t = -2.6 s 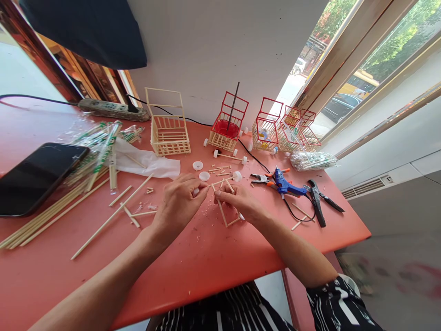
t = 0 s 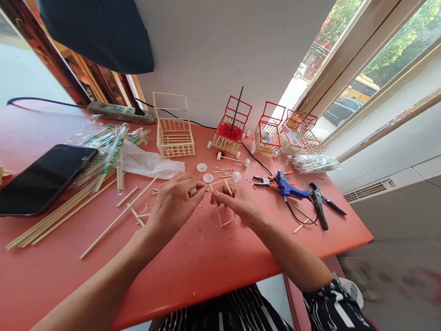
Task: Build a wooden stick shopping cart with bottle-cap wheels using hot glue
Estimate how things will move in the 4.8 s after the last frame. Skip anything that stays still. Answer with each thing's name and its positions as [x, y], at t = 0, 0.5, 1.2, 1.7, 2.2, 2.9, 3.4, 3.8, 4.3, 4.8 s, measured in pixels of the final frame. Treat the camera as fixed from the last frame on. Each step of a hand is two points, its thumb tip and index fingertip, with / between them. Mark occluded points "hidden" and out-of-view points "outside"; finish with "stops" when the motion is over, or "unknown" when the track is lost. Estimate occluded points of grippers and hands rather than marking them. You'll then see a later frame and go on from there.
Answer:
right hand: [209, 192]/[214, 202] [221, 186]/[211, 196] [226, 187]/[214, 200] [225, 187]/[216, 201] [225, 187]/[216, 200] [215, 193]/[212, 204] stops

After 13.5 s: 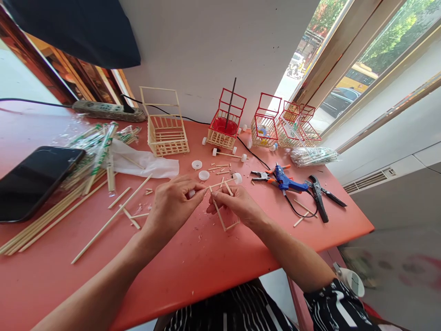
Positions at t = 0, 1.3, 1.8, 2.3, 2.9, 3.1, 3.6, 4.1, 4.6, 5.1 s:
rectangular wooden stick frame: [225, 206] [224, 206] [224, 205] [220, 202] stops
left hand: [204, 189]/[206, 195] [204, 188]/[206, 195] [204, 188]/[206, 195] [198, 185]/[201, 191] stops
right hand: [208, 191]/[211, 203] [208, 190]/[210, 203] [209, 190]/[210, 203] [217, 183]/[206, 196] [223, 179]/[219, 194] [221, 181]/[221, 194] [221, 183]/[221, 194] [221, 183]/[221, 194] [221, 181]/[221, 195] [223, 177]/[217, 194]

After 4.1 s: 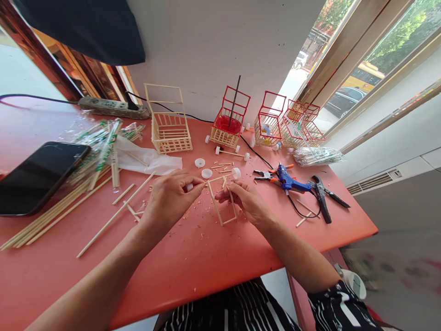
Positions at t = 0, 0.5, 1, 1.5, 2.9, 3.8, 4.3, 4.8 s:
rectangular wooden stick frame: [222, 200] [222, 201] [221, 198] [221, 204] [225, 218] stops
left hand: [202, 183]/[204, 189] [201, 183]/[203, 189] [200, 181]/[203, 187] [204, 185]/[201, 190] [211, 196]/[216, 192] [212, 194]/[214, 196] [212, 195]/[213, 198] [212, 195]/[213, 200]
right hand: [225, 181]/[224, 193] [225, 180]/[224, 193] [227, 176]/[220, 193] [247, 172]/[241, 203] [235, 195]/[228, 188] [230, 197]/[222, 192] stops

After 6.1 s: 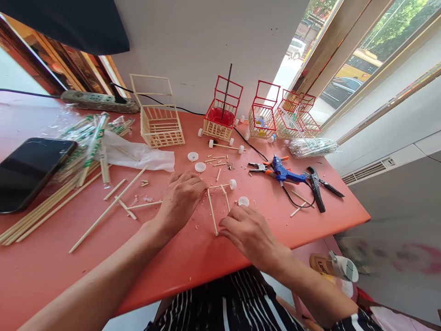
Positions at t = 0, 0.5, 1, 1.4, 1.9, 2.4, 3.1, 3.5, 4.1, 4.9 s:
right hand: [220, 229]/[224, 230] [213, 226]/[218, 230] [235, 200]/[235, 205] [232, 189]/[228, 188] [222, 186]/[220, 186] stops

